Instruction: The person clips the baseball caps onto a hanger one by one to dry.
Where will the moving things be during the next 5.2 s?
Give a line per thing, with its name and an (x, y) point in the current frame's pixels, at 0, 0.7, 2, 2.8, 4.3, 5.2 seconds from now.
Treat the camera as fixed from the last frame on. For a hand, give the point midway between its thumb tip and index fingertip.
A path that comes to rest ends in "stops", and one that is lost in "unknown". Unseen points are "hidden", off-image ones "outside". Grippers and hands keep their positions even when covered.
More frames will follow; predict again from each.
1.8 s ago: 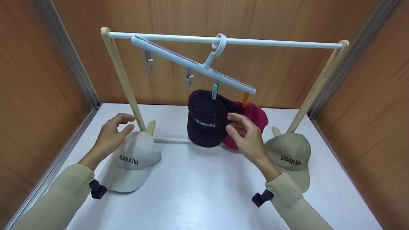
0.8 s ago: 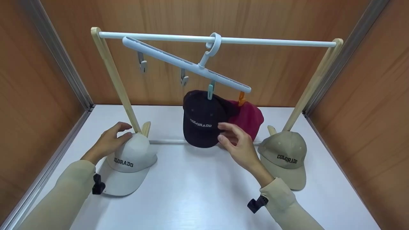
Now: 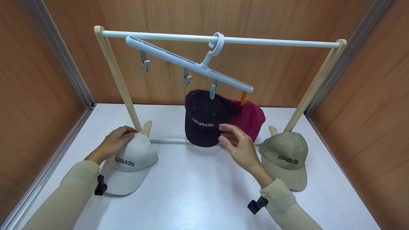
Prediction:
white baseball cap: (128, 163) (125, 170) (129, 166) (143, 154) (155, 150) (163, 151)
left hand: (132, 133) (129, 140) (128, 132) (138, 126) (155, 123) (164, 125)
right hand: (217, 133) (215, 134) (213, 134) (211, 132) (197, 121) (179, 125)

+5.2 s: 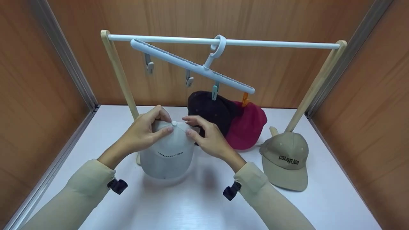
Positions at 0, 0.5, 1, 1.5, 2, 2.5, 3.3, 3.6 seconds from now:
white baseball cap: (167, 150) (174, 150) (178, 149) (177, 144) (176, 139) (176, 135) (178, 129) (178, 129)
left hand: (168, 125) (167, 124) (168, 124) (167, 117) (166, 111) (167, 105) (170, 94) (170, 94)
right hand: (182, 125) (184, 125) (185, 124) (184, 119) (185, 113) (186, 107) (190, 94) (185, 80)

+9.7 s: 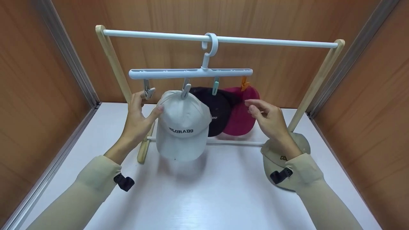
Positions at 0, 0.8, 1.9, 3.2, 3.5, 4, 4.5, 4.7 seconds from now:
khaki baseball cap: (285, 160) (285, 160) (289, 163) (282, 163) (278, 159) (268, 160) (257, 163) (252, 164)
left hand: (155, 99) (185, 134) (220, 148) (223, 146) (224, 143) (224, 142) (227, 139) (230, 140)
right hand: (245, 105) (287, 120) (299, 135) (288, 137) (280, 133) (268, 135) (256, 138) (251, 138)

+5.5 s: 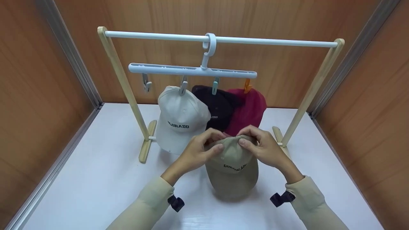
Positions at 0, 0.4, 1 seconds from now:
khaki baseball cap: (232, 167) (224, 167) (211, 166)
left hand: (222, 143) (212, 142) (195, 140)
right hand: (236, 140) (227, 141) (211, 140)

